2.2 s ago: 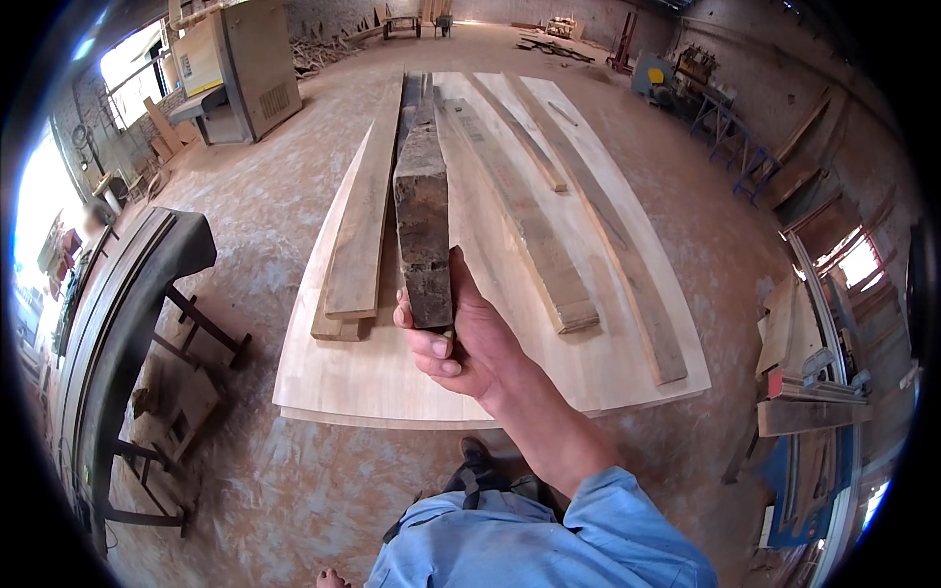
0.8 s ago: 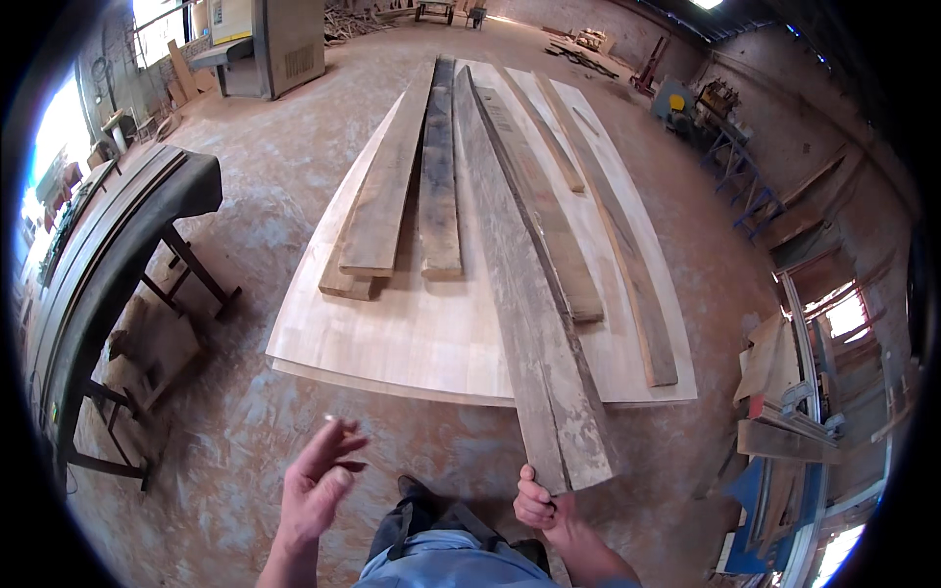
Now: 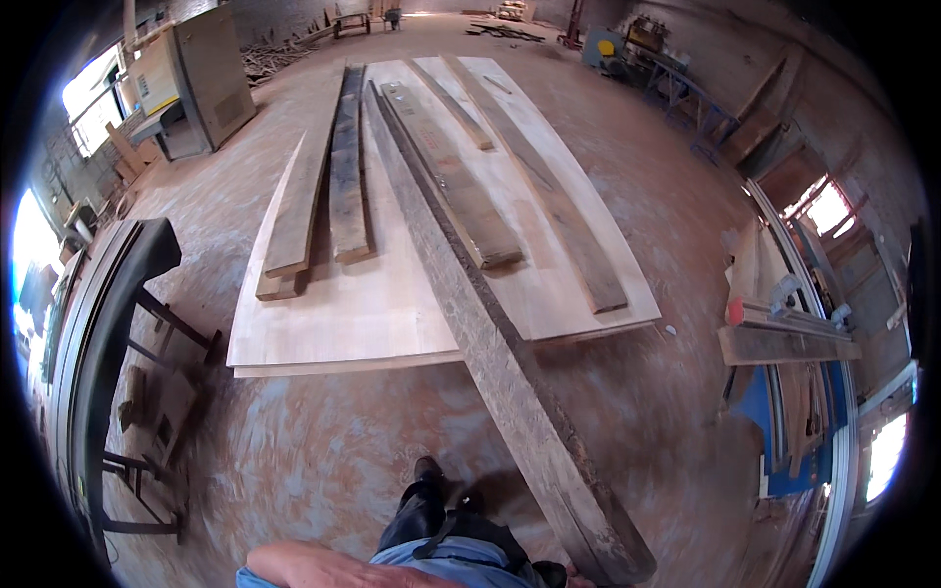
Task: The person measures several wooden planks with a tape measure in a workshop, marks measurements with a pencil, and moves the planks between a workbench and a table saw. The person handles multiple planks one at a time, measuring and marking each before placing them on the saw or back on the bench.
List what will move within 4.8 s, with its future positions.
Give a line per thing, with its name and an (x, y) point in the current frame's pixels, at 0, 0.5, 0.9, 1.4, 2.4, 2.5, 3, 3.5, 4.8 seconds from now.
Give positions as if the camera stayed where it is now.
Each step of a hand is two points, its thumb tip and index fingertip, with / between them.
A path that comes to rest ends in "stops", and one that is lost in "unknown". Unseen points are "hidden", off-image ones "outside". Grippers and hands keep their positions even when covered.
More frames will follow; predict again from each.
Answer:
dark weathered plank with split end: (482, 323) (456, 342) (525, 396) (597, 488) (592, 577) (591, 579) outside (497, 437) (495, 383)
left hand: outside (424, 305)/(443, 312) (487, 349)/(514, 354) (630, 533)/(633, 530) (456, 330)/(469, 338) (459, 337)/(468, 341) (460, 350)/(467, 345) (452, 379)/(476, 377) (475, 346)/(513, 356)
right hand: (600, 564)/(569, 563) (614, 578)/(587, 570) outside outside outside outside outside outside (605, 583)/(590, 567)

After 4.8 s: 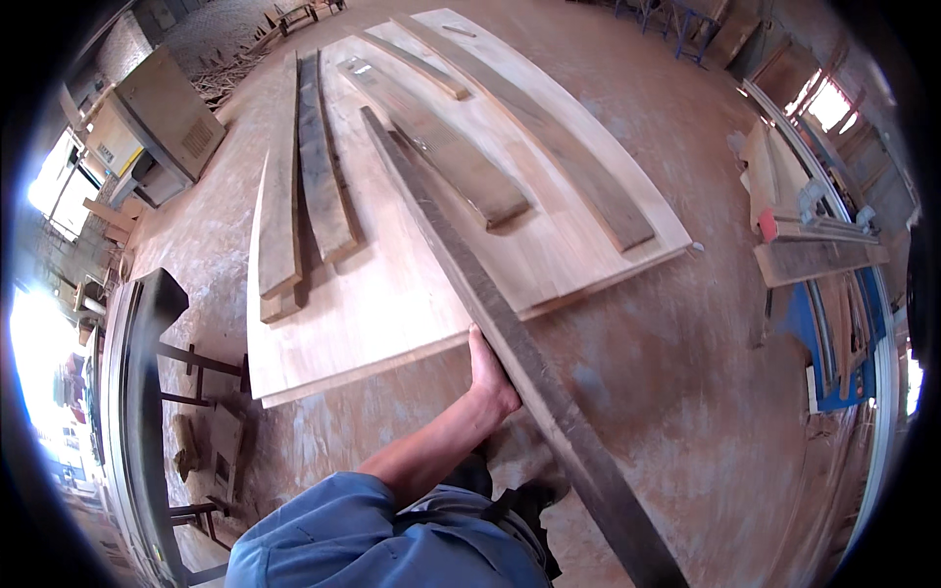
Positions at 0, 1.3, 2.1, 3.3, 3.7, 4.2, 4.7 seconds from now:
dark weathered plank with split end: (515, 353) (433, 238) stops
black-stained plank: (318, 154) (318, 154) (300, 152) (255, 214) (318, 208) (373, 233) (441, 266)
short pale yellow pencil: hidden hidden hidden (417, 498) (498, 489) (544, 479) hidden
left hand: (480, 324)/(526, 322) (339, 295)/(350, 301) (350, 275)/(357, 274) (201, 332)/(242, 331) (332, 342)/(393, 340) (499, 417)/(509, 412) (346, 244)/(376, 266)
right hand: (671, 537)/(654, 523) (511, 383)/(487, 390) (472, 352)/(462, 359) (352, 501)/(349, 428) (370, 463)/(399, 394) (544, 439)/(541, 434) (696, 578)/(692, 568)

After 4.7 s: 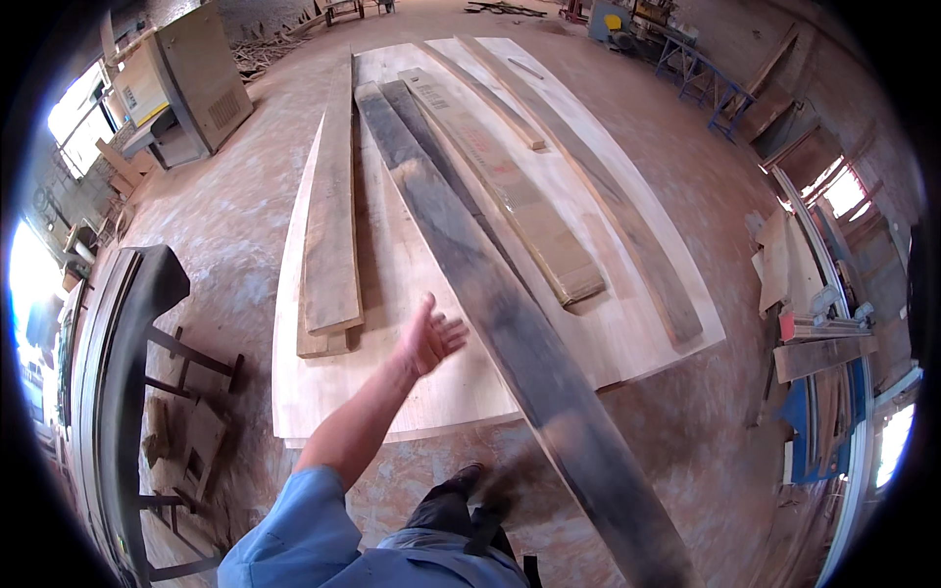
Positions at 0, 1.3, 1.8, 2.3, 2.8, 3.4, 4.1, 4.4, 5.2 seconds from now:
black-stained plank: (512, 331) outside (707, 562) (769, 539) (796, 486) (827, 432) (846, 393) (843, 389) (848, 376)
short pale yellow pencil: hidden outside outside (792, 565) (824, 511) (850, 447) (853, 405) (853, 390) (854, 384)
left hand: (427, 294)/(442, 317) (638, 562)/(649, 552) (604, 484)/(601, 460) (714, 514)/(707, 499) (759, 501)/(751, 490) (810, 447)/(803, 442) (835, 401)/(831, 400) (832, 396)/(830, 394) (835, 384)/(834, 384)
right hand: outside outside outside (807, 559)/(803, 549) (835, 499)/(830, 497) (857, 435)/(853, 434) (865, 387)/(860, 384) (860, 378)/(855, 378) (864, 371)/(859, 367)

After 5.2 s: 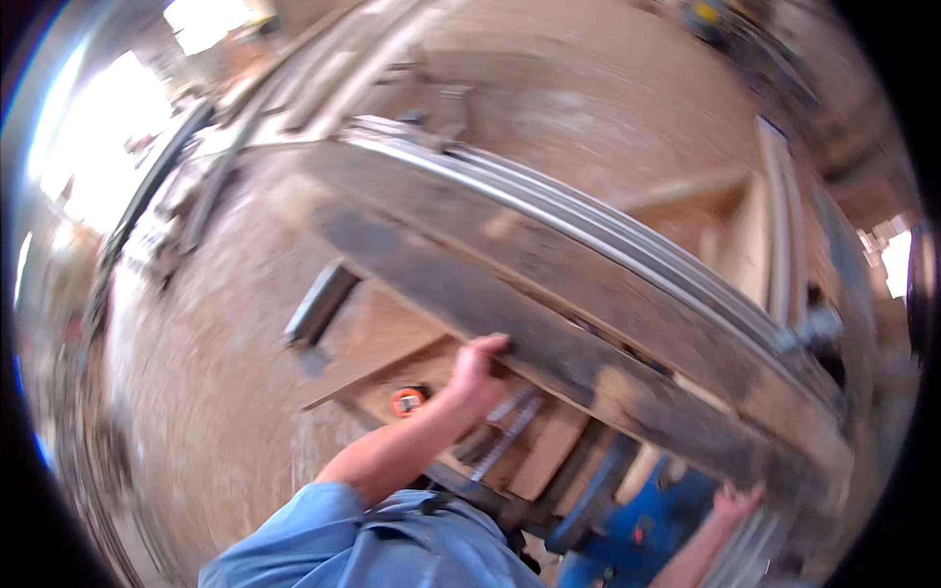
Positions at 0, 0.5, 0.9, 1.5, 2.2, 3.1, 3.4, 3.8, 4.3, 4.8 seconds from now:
black-stained plank: (566, 360) (632, 394) (598, 373) (364, 230) stops
orange and black tape measure: (409, 401) (413, 399) (417, 397) (421, 394) (310, 436) (178, 383) (164, 360) (139, 332) (142, 283) (159, 230)
short pale yellow pencil: (720, 487) (726, 480) (718, 493) (706, 510) (396, 502) hidden hidden hidden hidden hidden
left hand: (504, 338)/(508, 340) (482, 314)/(493, 320) (490, 317)/(499, 324) (426, 385)/(422, 359) (304, 440)/(321, 431) (173, 372)/(182, 372) (161, 356)/(168, 354) (140, 326)/(144, 324) (137, 284)/(143, 285) (158, 219)/(163, 222)
right hand: (765, 480)/(761, 464) (754, 473)/(744, 467) (741, 463)/(724, 460) (734, 483)/(720, 478) (404, 468)/(394, 471) (179, 363)/(184, 368) (159, 346)/(166, 342) (134, 335)/(136, 320) (135, 282)/(144, 277) (163, 223)/(165, 227)

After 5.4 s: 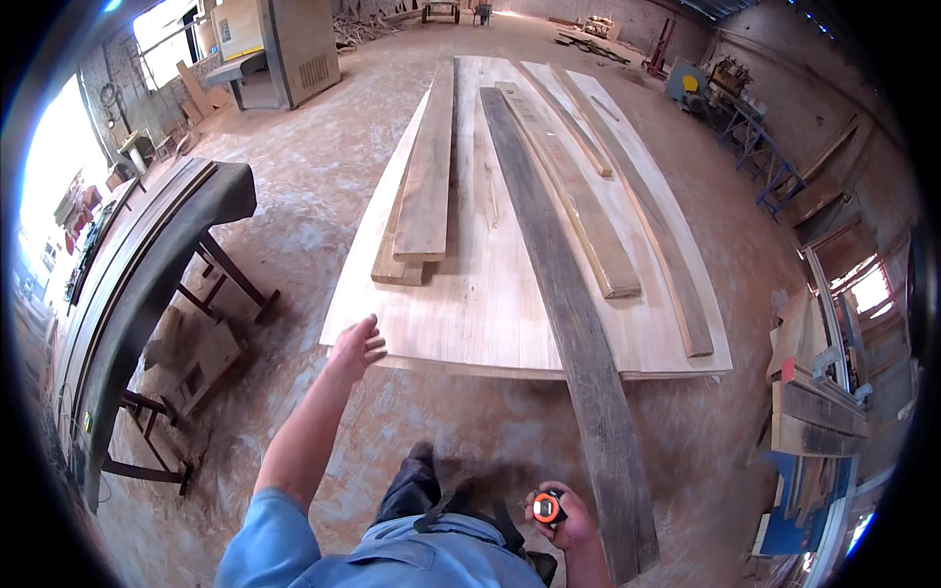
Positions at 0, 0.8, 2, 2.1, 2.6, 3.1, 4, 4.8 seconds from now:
grey-brown plank: (429, 154) (432, 154) (471, 175) (470, 180) (469, 204) (478, 189) stops
thick tan plank: (391, 243) (391, 243) (391, 243) (391, 243) (391, 243) (427, 153) (415, 178) (411, 135)
orange and black tape measure: (548, 509) (541, 452) (588, 450) (589, 451) (589, 455) (570, 445) (427, 298) (416, 281)
left hand: (373, 318)/(377, 328) (415, 249)/(420, 255) (463, 366)/(446, 353) (471, 371)/(454, 352) (450, 356)/(440, 340) (384, 276)/(376, 291) (385, 280)/(379, 291) (388, 235)/(382, 252)
right hand: (569, 493)/(545, 489) (549, 444)/(544, 439) (607, 433)/(589, 433) (608, 434)/(589, 435) (607, 437)/(588, 439) (588, 428)/(569, 428) (415, 284)/(421, 298) (412, 257)/(407, 274)

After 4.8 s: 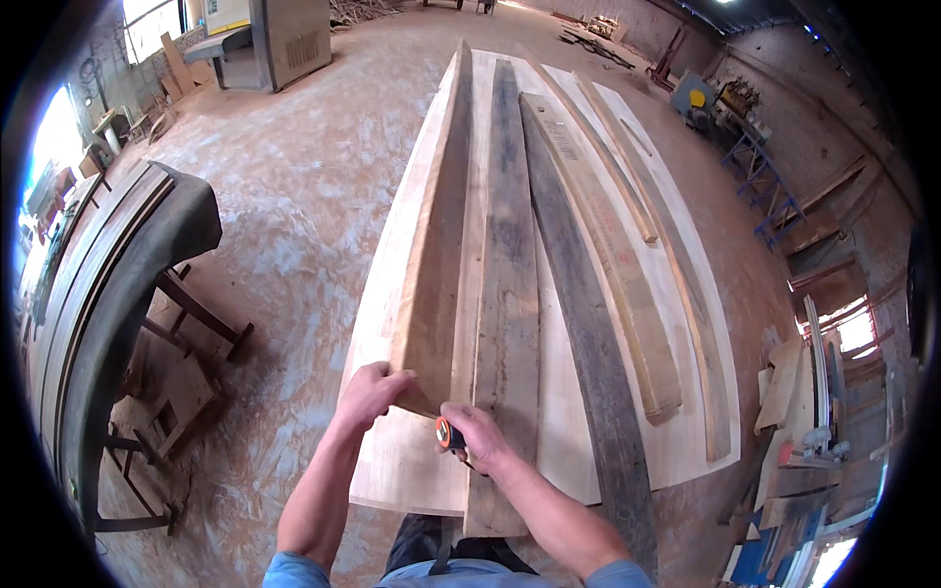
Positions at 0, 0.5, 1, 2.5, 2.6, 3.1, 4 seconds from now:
thick tan plank: (441, 213) (494, 259) (597, 533) (484, 494) (480, 487) (469, 445) (518, 534)
orange and black tape measure: (448, 434) (480, 499) outside outside outside outside outside
left hand: (405, 371)/(397, 388) (486, 461)/(445, 458) outside outside/(469, 578) (443, 581)/(468, 567) (424, 572)/(450, 560) unknown
right hand: (442, 403)/(433, 418) (483, 472)/(461, 458) outside outside outside outside outside

